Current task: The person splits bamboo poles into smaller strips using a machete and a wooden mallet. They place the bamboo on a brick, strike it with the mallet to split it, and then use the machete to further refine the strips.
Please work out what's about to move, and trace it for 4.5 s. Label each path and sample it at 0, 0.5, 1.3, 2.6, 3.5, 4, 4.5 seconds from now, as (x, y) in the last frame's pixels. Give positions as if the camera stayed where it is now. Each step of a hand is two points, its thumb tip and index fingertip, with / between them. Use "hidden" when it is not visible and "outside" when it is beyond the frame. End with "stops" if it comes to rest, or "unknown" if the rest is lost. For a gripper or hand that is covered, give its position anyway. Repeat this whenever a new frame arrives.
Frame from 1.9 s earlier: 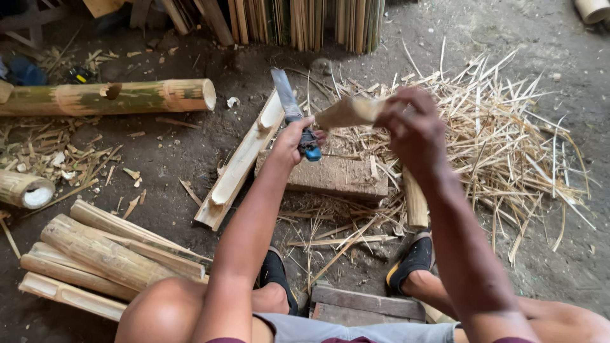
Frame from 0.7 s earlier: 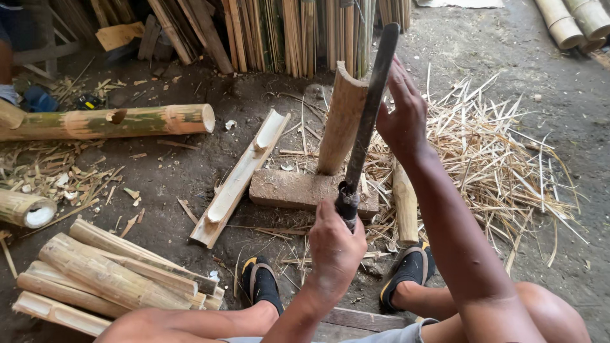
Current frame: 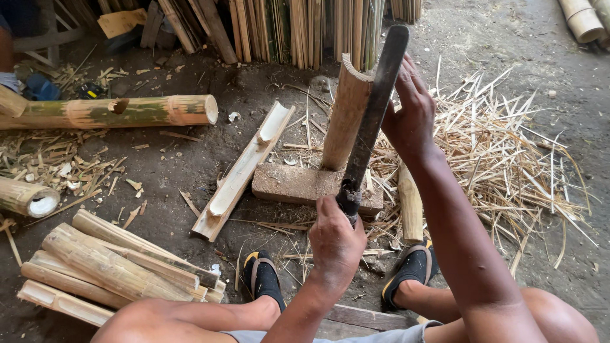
machete with blue handle: (374, 119) (362, 113) (374, 96) (340, 98) (344, 138) (318, 155) (327, 167)
wooden club mallet: (410, 202) (410, 202) (452, 98) (392, 62) (469, 43) (325, 111) (349, 132)
bamboo half-section: (347, 114) (352, 112) (359, 101) (348, 92) (379, 83) (358, 72) (391, 79)
left hand: (357, 214)/(339, 200) (357, 206)/(341, 198) (372, 190)/(355, 182) (330, 151)/(330, 127) (331, 175)/(321, 174) (320, 189)/(308, 187) (324, 182)/(316, 189)
right hand: (380, 86)/(387, 58) (404, 102)/(430, 78) (422, 147)/(431, 142) (408, 136)/(441, 66) (447, 93)/(502, 29) (351, 178)/(373, 142) (369, 190)/(387, 157)

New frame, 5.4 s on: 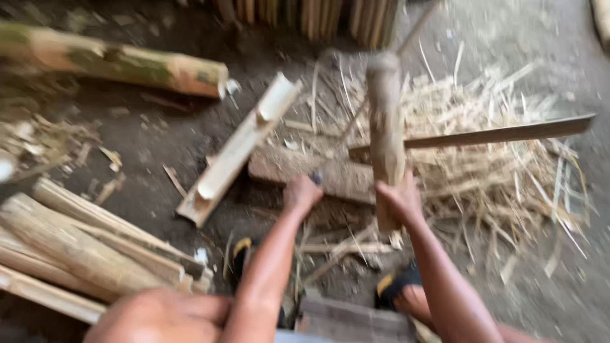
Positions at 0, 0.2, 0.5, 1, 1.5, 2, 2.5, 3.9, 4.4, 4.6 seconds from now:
machete with blue handle: (324, 164) (333, 152) (299, 127) (186, 156) (146, 113) (301, 74) (298, 71) (380, 109) (388, 112) (394, 113)
wooden club mallet: (386, 138) (404, 144) (421, 160) (414, 189) stops
bamboo half-section: (239, 148) (239, 148) (239, 148) (219, 120) (195, 109) (372, 88) (385, 98) (409, 126) (369, 103) (363, 103)
left hand: (320, 182)/(308, 180) (325, 183)/(320, 188) (300, 172)/(297, 182) (211, 188)/(209, 196) (181, 173)/(182, 178) (306, 154)/(296, 160) (310, 163)/(305, 171) (343, 215)/(331, 210) (347, 215)/(329, 208) (349, 218)/(329, 208)
right hand: (379, 184)/(403, 169) (382, 177)/(400, 171) (372, 172)/(393, 167) (220, 189)/(211, 181) (219, 151)/(203, 141) (387, 67)/(426, 17) (403, 64)/(409, 43) (454, 73)/(548, 24) (399, 72)/(441, 25) (404, 60)/(425, 41)

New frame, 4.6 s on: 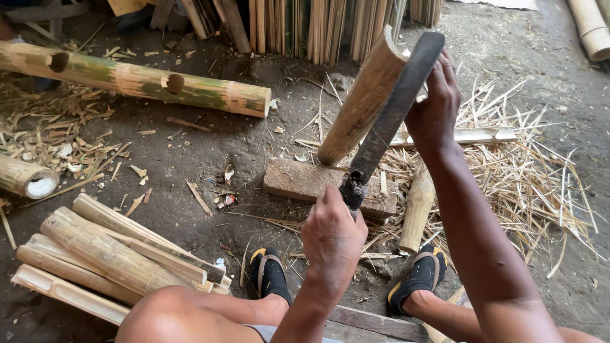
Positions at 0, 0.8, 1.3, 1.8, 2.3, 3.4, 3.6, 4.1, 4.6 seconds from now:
machete with blue handle: (391, 114) (391, 118) (367, 105) (368, 85) (340, 130) (326, 144) (328, 137) (315, 160) (317, 164)
wooden club mallet: (418, 205) (418, 205) (424, 188) (465, 122) (403, 44) (483, 47) (402, 76) (423, 72) (362, 113)
bamboo half-section: (362, 98) (367, 102) (376, 88) (376, 80) (365, 103) (366, 77) (355, 86) (354, 83) hidden
left hand: (356, 209)/(338, 200) (350, 209)/(336, 202) (342, 189)/(332, 188) (345, 175)/(335, 171) (339, 174)/(334, 175) (323, 171)/(313, 179) (321, 177)/(313, 183) (315, 183)/(309, 191) (318, 194)/(314, 198)
right hand: (397, 74)/(412, 57) (401, 74)/(418, 55) (407, 203)/(424, 201) (432, 162)/(444, 153) (441, 113)/(465, 38) (430, 92)/(476, 41) (380, 132)/(397, 95) (391, 129)/(429, 85) (369, 177)/(389, 145)

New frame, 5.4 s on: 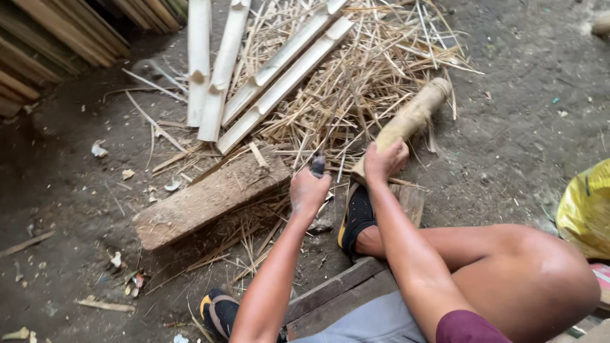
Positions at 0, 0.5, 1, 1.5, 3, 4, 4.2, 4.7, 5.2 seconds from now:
machete with blue handle: (319, 157) (317, 104) (321, 80) (277, 67) (111, 227) (32, 164) (41, 100) (142, 123) (170, 164)
split bamboo strip: (286, 86) (286, 86) (287, 73) (177, 114) (210, 208) (111, 213) (78, 173) (120, 114) (108, 144)
left hand: (324, 177)/(317, 178) (279, 129)/(284, 126) (280, 92)/(283, 90) (215, 134)/(196, 122) (216, 198)/(208, 177) (171, 188)/(176, 190) (157, 185)/(155, 183) outside/(23, 95) (115, 152)/(123, 159)
right hand: (373, 138)/(404, 131) (314, 134)/(314, 141) (311, 115)/(314, 122) (275, 148)/(287, 132) (222, 297)/(214, 273) (166, 205)/(167, 187) (135, 158)/(126, 133) (210, 124)/(209, 115) (216, 184)/(220, 179)

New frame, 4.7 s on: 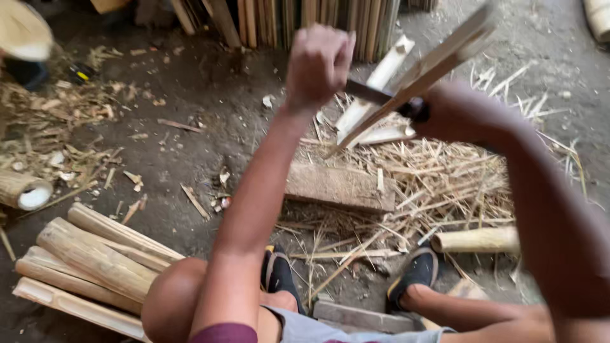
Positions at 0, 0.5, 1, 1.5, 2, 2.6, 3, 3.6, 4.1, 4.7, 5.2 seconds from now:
machete with blue handle: (381, 98) (326, 138) (395, 91) (335, 199) (362, 159) (343, 131) (319, 123) (199, 206) (291, 154) (393, 148) (397, 142)
split bamboo strip: (415, 84) (322, 98) (428, 87) (324, 113) (321, 124) (301, 99) (273, 109) (156, 223) (173, 232) stops
left hand: (351, 31)/(345, 46) (303, 108)/(297, 115) (347, 128)/(336, 58) (340, 119)/(330, 115) (326, 135)/(317, 134) (325, 133)/(308, 132) (281, 147)/(266, 138) (220, 232)/(205, 241) (292, 186)/(291, 185) (360, 145)/(347, 133) (357, 150)/(346, 133)
right hand: (413, 125)/(411, 120) (345, 171)/(349, 170) (402, 154)/(410, 146) (345, 224)/(349, 221) (350, 188)/(355, 193) (339, 159)/(347, 162) (312, 157)/(320, 160) (218, 234)/(228, 227) (295, 187)/(301, 185) (378, 169)/(381, 176) (379, 167)/(383, 173)

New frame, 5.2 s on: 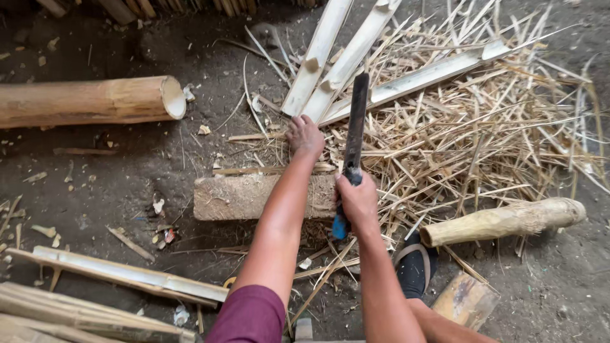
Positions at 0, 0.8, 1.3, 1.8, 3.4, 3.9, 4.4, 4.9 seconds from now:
machete with blue handle: (355, 143) (369, 162) (397, 188) (268, 244) (273, 170) (374, 150) (377, 124) (291, 199)
split bamboo strip: (351, 57) (307, 68) (317, 94) (298, 161) (293, 132) (354, 156) (346, 113) (344, 87)
left hand: (316, 137)/(300, 117) (299, 142)/(272, 112) (300, 174)/(296, 174) (284, 211)/(291, 199) unknown
right hand: (335, 180)/(341, 186) (348, 198)/(352, 204) (364, 281)/(379, 260) outside/(316, 333) (359, 268)/(375, 232) (441, 294)/(464, 249) (440, 247)/(475, 208) (339, 255)/(351, 243)

